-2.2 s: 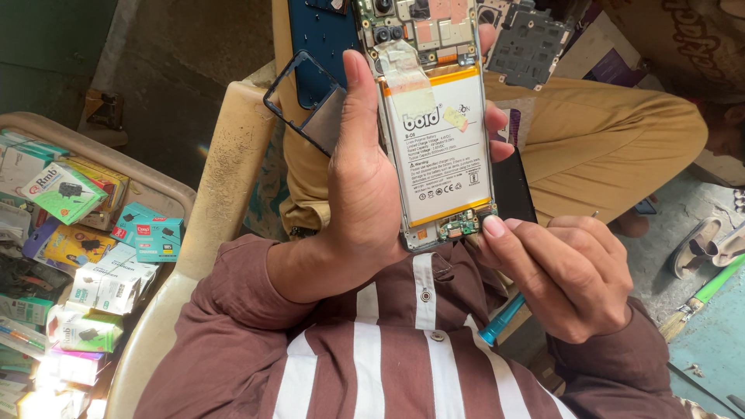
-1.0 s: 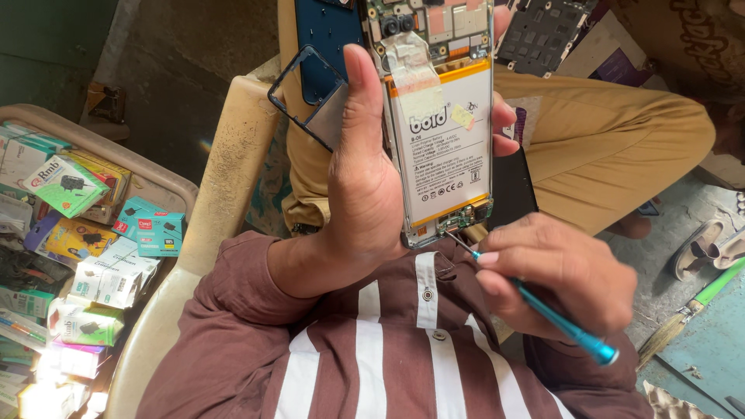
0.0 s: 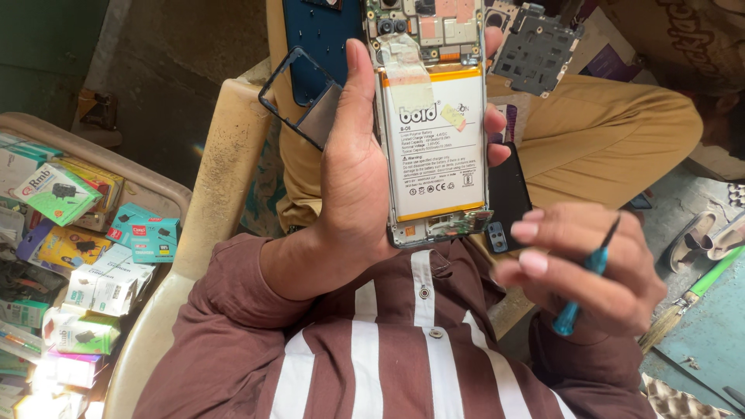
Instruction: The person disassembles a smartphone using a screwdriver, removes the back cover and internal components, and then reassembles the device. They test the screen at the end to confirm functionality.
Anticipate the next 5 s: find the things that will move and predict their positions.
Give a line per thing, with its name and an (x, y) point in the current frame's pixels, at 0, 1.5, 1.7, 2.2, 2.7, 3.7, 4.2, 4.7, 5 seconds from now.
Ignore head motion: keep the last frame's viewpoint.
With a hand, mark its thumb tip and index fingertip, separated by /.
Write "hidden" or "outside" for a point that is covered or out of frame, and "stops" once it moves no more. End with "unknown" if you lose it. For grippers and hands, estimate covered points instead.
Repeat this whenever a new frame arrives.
blue precision screwdriver: (589, 275) (619, 203) (619, 203) (619, 201) (615, 200) (615, 209) (615, 205) (614, 192) (610, 190)
small green charging circuit board: (461, 226) (533, 212) (533, 215) (538, 215) (539, 214) (532, 216) (535, 212) (536, 203) (534, 200)
black motherboard cover plate: (534, 48) (525, 37) (526, 34) (526, 30) (516, 40) (516, 34) (518, 38) (525, 45) (529, 55)
left hand: (343, 52)/(459, 45) (349, 60)/(461, 48) (349, 57)/(467, 47) (351, 51)/(478, 31) (350, 56)/(474, 35) (346, 53)/(459, 37) (347, 48)/(462, 34) (353, 51)/(482, 40) (363, 49)/(482, 43)
right hand: (482, 271)/(531, 255) (570, 218)/(607, 198) (570, 222)/(608, 199) (572, 223)/(613, 194) (577, 221)/(607, 195) (557, 233)/(608, 203) (559, 223)/(608, 195) (565, 212)/(600, 186) (571, 208)/(604, 177)

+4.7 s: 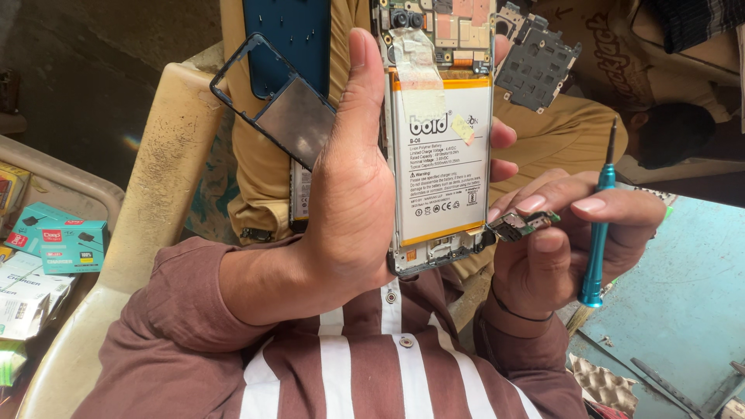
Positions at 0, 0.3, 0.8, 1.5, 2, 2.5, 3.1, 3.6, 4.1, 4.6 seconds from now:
blue precision screwdriver: (601, 218) (594, 214) (585, 233) (581, 232) (571, 254) (563, 241) (572, 223) stops
small green charging circuit board: (523, 223) (519, 219) (472, 208) (483, 211) (480, 200) (492, 188) (496, 193) (502, 195) stops
black motherboard cover plate: (534, 63) (534, 73) (533, 63) (539, 56) (538, 58) (539, 54) (543, 57) (548, 57) stops
right hand: (554, 236)/(584, 209) (558, 231)/(586, 199) (508, 231)/(563, 221) (511, 218)/(553, 216) (496, 220)/(539, 218) (503, 217)/(542, 206) (502, 210)/(546, 203) (501, 214)/(545, 209) stops

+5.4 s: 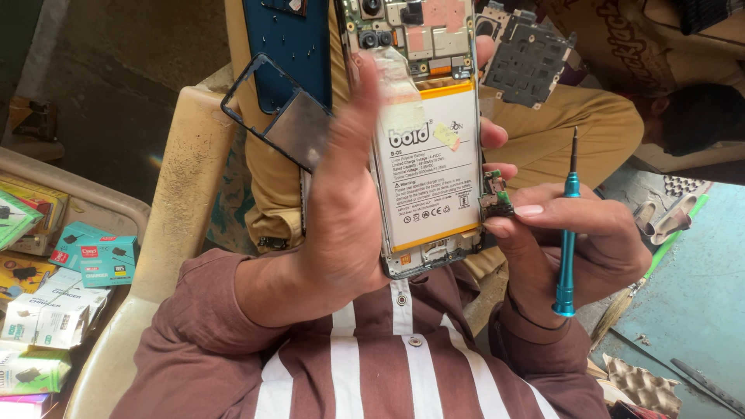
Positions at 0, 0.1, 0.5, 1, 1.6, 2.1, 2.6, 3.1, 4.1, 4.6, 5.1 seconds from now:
opened smartphone with exposed battery: (416, 130) (420, 133) (431, 135) (431, 139) (435, 142) (437, 141) (437, 142) (448, 148) (466, 154) stops
blue precision screwdriver: (569, 223) (573, 224) (574, 231) (570, 234) (572, 236) (572, 238) (571, 231) (661, 274) (634, 326) (638, 329) (657, 315)
small green charging circuit board: (496, 194) (497, 194) (499, 203) (494, 206) (496, 211) (497, 211) (493, 213) (501, 229) (504, 242) stops
black motherboard cover plate: (526, 57) (524, 59) (530, 70) (530, 77) (538, 79) (543, 78) (549, 80) (588, 91) (632, 120) (632, 122) (633, 111)
left hand: (367, 85)/(462, 60) (444, 136)/(471, 66) (490, 182)/(480, 76) (486, 178)/(482, 76) (485, 180)/(487, 83) (489, 183)/(490, 85) (486, 182)/(495, 79) (486, 198)/(509, 91) (493, 216)/(531, 115) (495, 219)/(537, 109) (495, 214)/(532, 117)
right hand: (498, 211)/(536, 212) (500, 210)/(538, 209) (510, 208)/(538, 203) (511, 211)/(534, 207) (505, 213)/(538, 208) (499, 214)/(535, 211) (497, 215)/(534, 209) (622, 277)/(647, 227) (512, 256)/(573, 280) (523, 246)/(578, 273) (513, 238)/(593, 250)

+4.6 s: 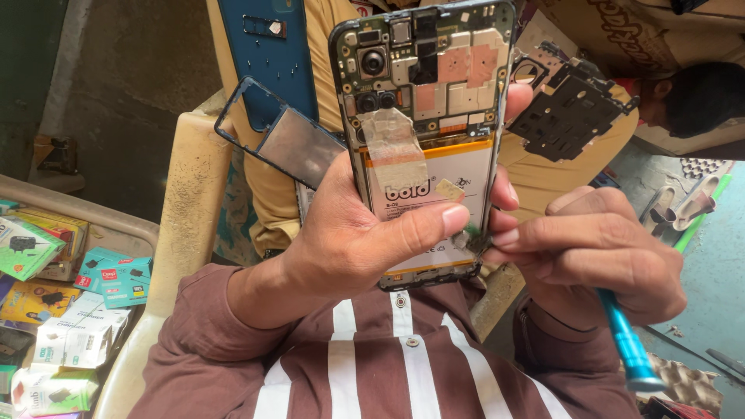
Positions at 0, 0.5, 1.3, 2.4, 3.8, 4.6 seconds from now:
opened smartphone with exposed battery: (424, 154) (419, 152) (428, 151) (421, 179) (428, 160) (419, 149)
blue precision screwdriver: (612, 312) (628, 297) (620, 299) (645, 274) (627, 210) (582, 194)
small green charging circuit board: (473, 239) (472, 234) (476, 234) (487, 274) (479, 248) (465, 239)
black motherboard cover plate: (568, 108) (566, 99) (567, 100) (621, 138) (586, 112) (545, 86)
left hand: (452, 213)/(485, 105) (451, 208)/(480, 113) (462, 209)/(491, 115) (469, 256)/(506, 118) (465, 221)/(492, 100) (457, 198)/(471, 83)
right hand: (496, 238)/(551, 261) (486, 231)/(560, 236) (508, 240)/(549, 245) outside/(676, 277) (567, 237)/(560, 214) (526, 218)/(519, 207)

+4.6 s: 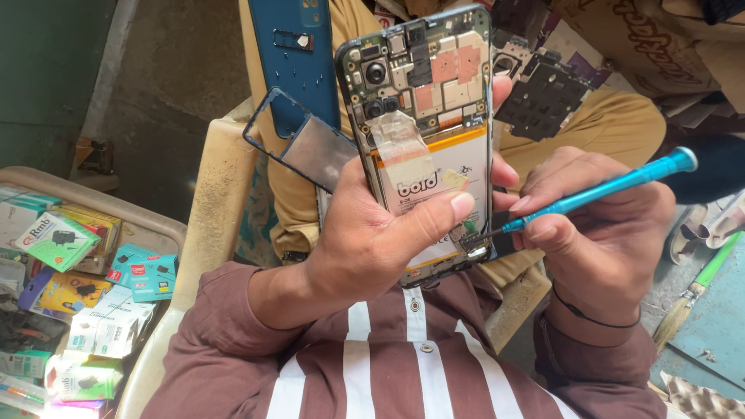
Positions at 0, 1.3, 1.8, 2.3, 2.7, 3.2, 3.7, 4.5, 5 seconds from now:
opened smartphone with exposed battery: (427, 154) (397, 147) (345, 87) (332, 96) (331, 99) (278, 95) (256, 105) (315, 101) (317, 114)
blue precision screwdriver: (584, 198) (558, 213) (452, 137) (453, 122) (439, 126) (485, 159) (448, 200) (504, 197) (515, 145)
small green charging circuit board: (470, 239) (436, 236) (373, 153) (371, 164) (372, 166) (338, 154) (343, 199) (411, 212) (432, 195)
black motherboard cover plate: (545, 95) (515, 102) (431, 51) (421, 50) (423, 50) (366, 19) outside (393, 10) (389, 31)
left hand: (462, 200)/(477, 93) (426, 199)/(449, 94) (363, 126)/(379, 40) (358, 136)/(360, 47) (359, 140)/(365, 62) (311, 131)/(299, 35) (265, 126)/(277, 21) (288, 95)/(343, 44) (267, 93)/(348, 54)
right hand: (530, 220)/(525, 210) (499, 235)/(503, 218) (416, 156)/(413, 139) (415, 141)/(414, 136) (417, 133)/(407, 142) (442, 151)/(435, 139) (368, 191)/(429, 178) (420, 211)/(476, 188) (452, 192)/(508, 152)

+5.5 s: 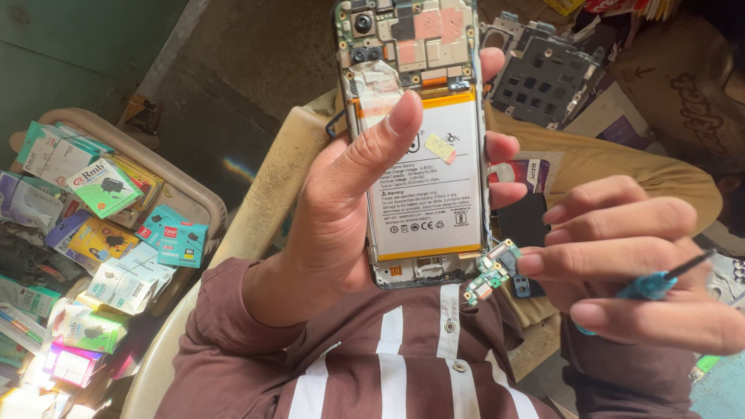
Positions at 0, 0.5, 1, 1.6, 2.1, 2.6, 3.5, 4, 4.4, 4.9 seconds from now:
opened smartphone with exposed battery: (416, 140) (430, 143) (424, 134) (423, 133) (420, 133) (423, 135) (427, 141) (429, 145) (437, 147) (439, 151)
blue precision screwdriver: (643, 289) (668, 265) (612, 181) (618, 305) (570, 327) (563, 328) (529, 341) (541, 345) (563, 308) (538, 314)
small green charging circuit board: (491, 272) (521, 267) (534, 203) (480, 264) (463, 249) (463, 250) (464, 254) (464, 260) (463, 263) (457, 265)
black motherboard cover plate: (544, 77) (556, 83) (536, 75) (535, 76) (520, 70) (521, 73) (524, 78) (525, 84) (538, 90) (535, 99)
left hand: (391, 96)/(472, 85) (407, 93)/(485, 89) (393, 80)/(476, 76) (392, 84)/(477, 72) (406, 81)/(473, 65) (403, 90)/(472, 71) (418, 102)/(473, 79) (435, 112)/(475, 80) (446, 121)/(486, 90) (453, 136)/(486, 100)
right hand: (544, 270)/(583, 288) (544, 250)/(601, 259) (555, 218)/(608, 176) (519, 290)/(557, 292) (506, 286)/(515, 295) (496, 289)/(516, 298) (484, 300)/(491, 313) (493, 306)/(497, 308) (498, 292)/(517, 285) (496, 310)/(492, 294)

